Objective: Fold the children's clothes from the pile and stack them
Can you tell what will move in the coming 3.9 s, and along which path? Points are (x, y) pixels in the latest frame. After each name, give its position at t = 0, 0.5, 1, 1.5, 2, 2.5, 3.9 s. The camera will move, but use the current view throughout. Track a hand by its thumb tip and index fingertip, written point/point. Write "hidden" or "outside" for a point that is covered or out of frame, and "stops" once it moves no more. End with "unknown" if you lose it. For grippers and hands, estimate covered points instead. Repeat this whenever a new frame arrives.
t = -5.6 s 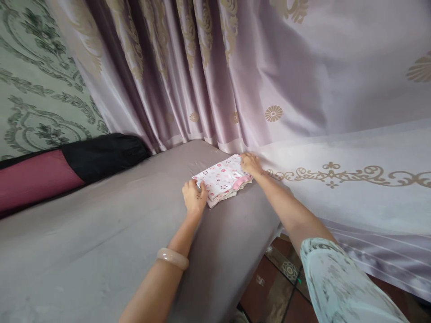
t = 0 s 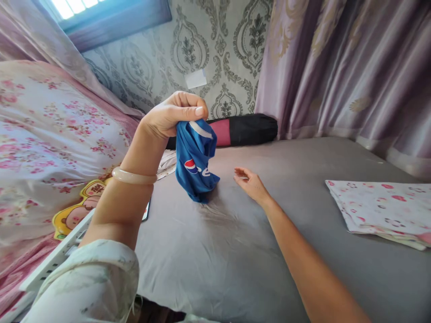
blue Pepsi T-shirt: (195, 161) (218, 163) (230, 176) (235, 188) (234, 193) (232, 193) (228, 168)
left hand: (205, 107)/(198, 115) (223, 95)/(216, 106) (219, 117)/(212, 124) (211, 148)/(208, 151) (211, 172)/(211, 167) (213, 176)/(213, 172) (179, 123)/(183, 123)
right hand: (234, 178)/(233, 169) (243, 174)/(237, 171) (257, 165)/(251, 162) (261, 165)/(259, 169) (263, 167)/(262, 171) (258, 174)/(260, 173) (297, 99)/(292, 103)

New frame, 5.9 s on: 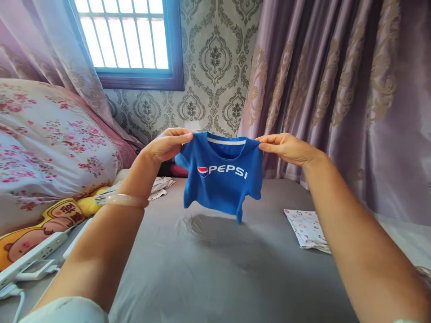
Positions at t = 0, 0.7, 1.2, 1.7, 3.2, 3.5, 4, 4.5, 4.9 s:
blue Pepsi T-shirt: (219, 176) (226, 178) (232, 172) (232, 181) (209, 235) (219, 255) (221, 252) (222, 239) (222, 239)
left hand: (198, 137)/(195, 140) (197, 138)/(193, 140) (195, 140)/(193, 144) (203, 141)/(201, 142) (153, 133)/(156, 130) (191, 173)/(190, 176) (201, 187)/(201, 190) (204, 184)/(204, 186) (205, 188)/(205, 190)
right hand: (255, 142)/(255, 148) (258, 143)/(261, 150) (267, 143)/(265, 149) (260, 139)/(261, 144) (287, 139)/(275, 139) (254, 175)/(251, 177) (241, 192)/(242, 194) (238, 190)/(240, 191) (237, 190)/(238, 192)

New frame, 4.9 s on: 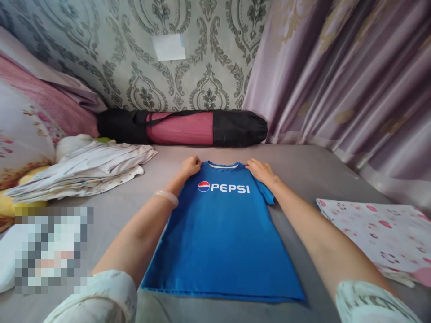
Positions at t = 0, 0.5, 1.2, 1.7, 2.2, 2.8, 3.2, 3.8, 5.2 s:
left hand: (200, 163)/(201, 165) (210, 163)/(206, 164) (189, 168)/(184, 171) (185, 169)/(178, 172) unknown
right hand: (246, 166)/(246, 167) (238, 164)/(238, 165) (262, 174)/(269, 176) (268, 174)/(272, 177) (275, 175)/(273, 175) (277, 180)/(279, 180) (264, 175)/(263, 171) (240, 175)/(242, 166) (302, 292)/(286, 272)

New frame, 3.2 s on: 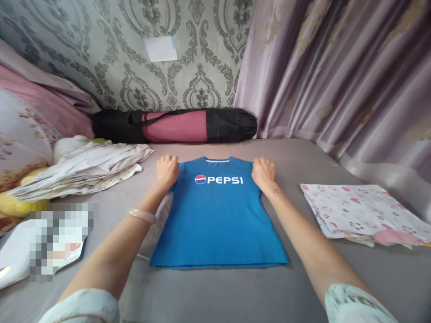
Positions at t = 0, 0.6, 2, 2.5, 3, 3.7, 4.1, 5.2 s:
left hand: (179, 165)/(178, 162) (204, 172)/(199, 163) (159, 271)/(160, 242) (158, 259)/(164, 239) (148, 259)/(162, 242) (152, 268)/(156, 264) (201, 200)/(203, 190) (177, 214)/(172, 219)
right hand: (255, 166)/(254, 163) (234, 167)/(235, 159) (286, 257)/(274, 244) (281, 249)/(277, 248) (293, 260)/(283, 252) (299, 271)/(288, 274) (214, 208)/(217, 193) (252, 223)/(250, 204)

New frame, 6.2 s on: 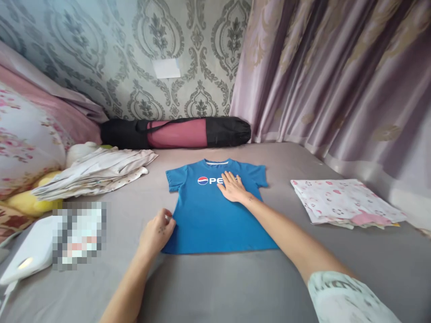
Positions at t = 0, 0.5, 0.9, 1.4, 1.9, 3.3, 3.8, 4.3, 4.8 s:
left hand: (171, 219)/(172, 219) (173, 221)/(180, 210) (181, 218)/(191, 208) (198, 224)/(194, 207) (199, 227)/(195, 207) (201, 228)/(197, 210) (198, 224)/(193, 208) (196, 222)/(192, 206) (199, 227)/(195, 207)
right hand: (218, 183)/(223, 174) (221, 166)/(226, 161) (213, 170)/(217, 162) (192, 180)/(191, 172) (195, 166)/(197, 160) (232, 169)/(235, 164) (240, 171)/(243, 165) (240, 191)/(240, 179) (244, 216)/(241, 200)

